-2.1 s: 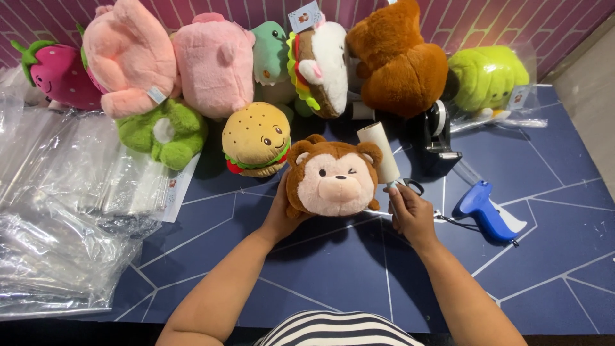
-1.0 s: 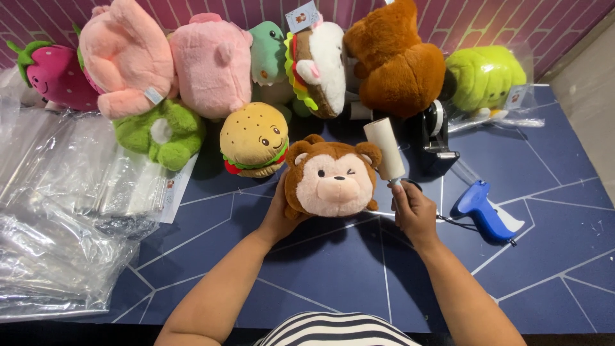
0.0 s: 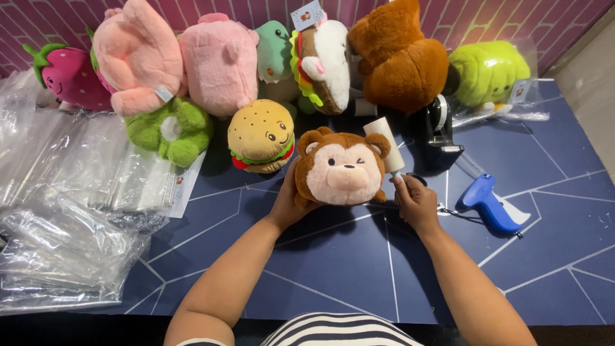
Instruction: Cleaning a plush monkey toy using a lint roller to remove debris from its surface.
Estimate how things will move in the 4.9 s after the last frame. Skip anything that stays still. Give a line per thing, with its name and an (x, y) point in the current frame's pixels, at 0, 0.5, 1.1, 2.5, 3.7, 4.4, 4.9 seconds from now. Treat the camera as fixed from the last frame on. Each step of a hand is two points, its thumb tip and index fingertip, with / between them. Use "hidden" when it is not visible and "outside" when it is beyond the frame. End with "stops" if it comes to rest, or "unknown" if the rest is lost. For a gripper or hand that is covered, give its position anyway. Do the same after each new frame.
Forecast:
brown plush monkey: (341, 168) (341, 168) (339, 168) (338, 168) (339, 171) (342, 174) (329, 159)
left hand: (333, 200)/(303, 150) (330, 200)/(302, 151) (330, 199)/(300, 150) (330, 199)/(299, 149) (327, 200)/(297, 153) (328, 204)/(301, 154) (321, 185)/(287, 148)
right hand: (397, 178)/(394, 180) (396, 177)/(393, 179) (395, 178)/(391, 180) (400, 181)/(389, 184) (402, 181)/(400, 174) (397, 177)/(393, 175) (392, 183)/(381, 190)

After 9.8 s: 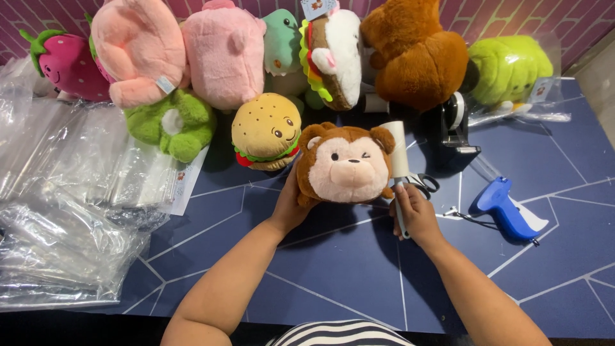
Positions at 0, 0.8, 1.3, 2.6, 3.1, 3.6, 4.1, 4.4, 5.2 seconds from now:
brown plush monkey: (344, 164) (332, 153) (350, 165) (333, 180) (339, 183) (342, 178) (340, 188) (341, 181) (342, 177)
lint roller: (398, 155) (404, 155) (408, 147) (380, 159) (384, 156) (389, 161) (386, 185) (392, 151) (390, 194)
left hand: (330, 192)/(303, 146) (322, 182)/(291, 146) (331, 188)/(310, 147) (298, 193)/(271, 149) (310, 197)/(280, 152) (356, 234)/(306, 159) (319, 233)/(306, 159) (316, 217)/(305, 158) (327, 213)/(280, 154)
right hand: (399, 183)/(389, 199) (403, 190)/(388, 193) (411, 174)/(395, 187) (394, 188)/(385, 195) (396, 188)/(391, 189) (394, 189)/(390, 201) (387, 197)/(386, 208) (403, 188)/(393, 199) (393, 194)/(387, 203)

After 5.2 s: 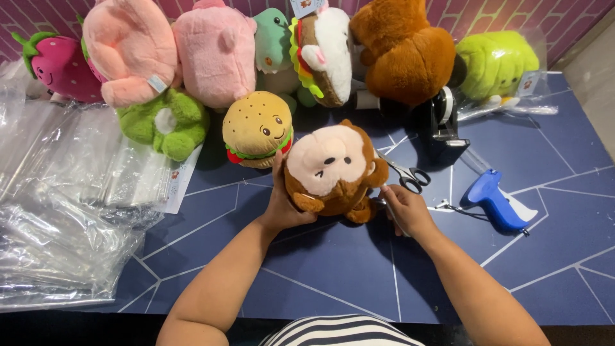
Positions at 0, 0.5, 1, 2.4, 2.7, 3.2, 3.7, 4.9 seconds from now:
brown plush monkey: (333, 171) (336, 175) (331, 169) (326, 164) (327, 162) (329, 169) (330, 171) (332, 199)
lint roller: (381, 188) (380, 163) (379, 161) (383, 154) (385, 150) (386, 154) (386, 169) (375, 160)
left hand: (319, 207)/(272, 150) (326, 223)/(298, 160) (308, 198)/(274, 148) (321, 198)/(274, 148) (319, 197)/(276, 148) (320, 200)/(279, 149) (304, 191)/(287, 150) (302, 205)/(333, 169)
right hand: (384, 188)/(379, 198) (385, 187)/(380, 200) (385, 187)/(380, 199) (391, 184)/(382, 195) (395, 180)/(386, 188) (403, 182)/(395, 185) (398, 186)/(394, 193) (393, 192)/(383, 193)

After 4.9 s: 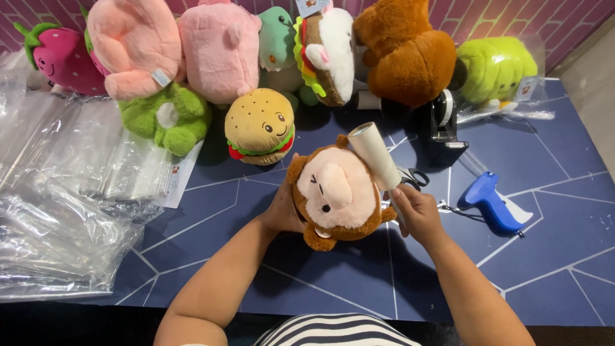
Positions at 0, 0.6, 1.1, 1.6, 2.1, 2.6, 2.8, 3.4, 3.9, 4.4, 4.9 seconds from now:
brown plush monkey: (337, 193) (340, 192) (336, 186) (333, 183) (328, 181) (329, 173) (328, 169) (333, 170) (336, 175) (335, 173) (331, 177)
lint roller: (377, 159) (372, 162) (370, 164) (367, 168) (368, 166) (371, 203) (377, 161) (373, 162) (373, 152) stops
left hand: (308, 198)/(338, 164) (316, 208)/(328, 154) (323, 213)/(316, 146) (329, 220)/(302, 145) (333, 219)/(285, 143) (341, 218)/(264, 164) (323, 198)/(265, 151) (313, 197)/(291, 151) (313, 200)/(298, 154) (311, 200)/(295, 156) (322, 221)/(288, 155)
right hand: (395, 190)/(384, 192) (389, 190)/(382, 194) (381, 193)/(377, 205) (381, 196)/(374, 210) (381, 193)/(373, 209) (374, 196)/(368, 209) (392, 193)/(380, 206) (381, 189)/(373, 202) (382, 182)/(373, 196) (382, 181)/(370, 192) (386, 186)/(374, 194)

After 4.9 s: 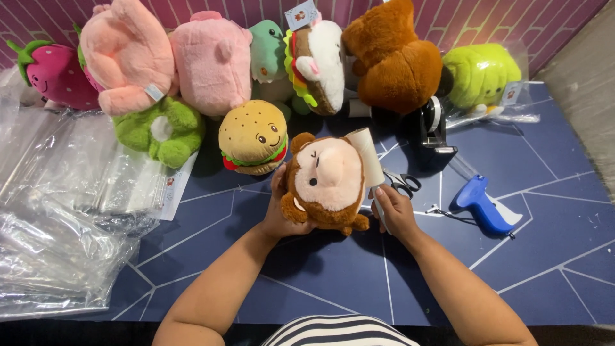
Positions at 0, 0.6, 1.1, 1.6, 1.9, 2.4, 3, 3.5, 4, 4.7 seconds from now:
brown plush monkey: (326, 184) (334, 186) (323, 167) (319, 182) (323, 187) (321, 185) (325, 190) (327, 197) (339, 206) (314, 225)
lint roller: (368, 161) (373, 159) (376, 162) (370, 162) (370, 182) (368, 168) (360, 162) (362, 159) (364, 165) (353, 181)
left hand: (319, 227)/(284, 163) (313, 228)/(303, 170) (332, 220)/(295, 172) (315, 220)/(276, 152) (313, 232)/(294, 161) (319, 218)/(299, 162) (314, 226)/(300, 164) (311, 233)/(298, 166) (313, 247)/(308, 173) (257, 186)/(274, 196)
right hand: (380, 190)/(369, 199) (383, 190)/(375, 203) (384, 190)/(375, 207) (381, 190)/(372, 207) (374, 195)/(369, 213) (378, 197)/(370, 211) (374, 197)/(370, 210) (381, 191)/(379, 194) (390, 186)/(387, 180) (376, 203)/(370, 204)

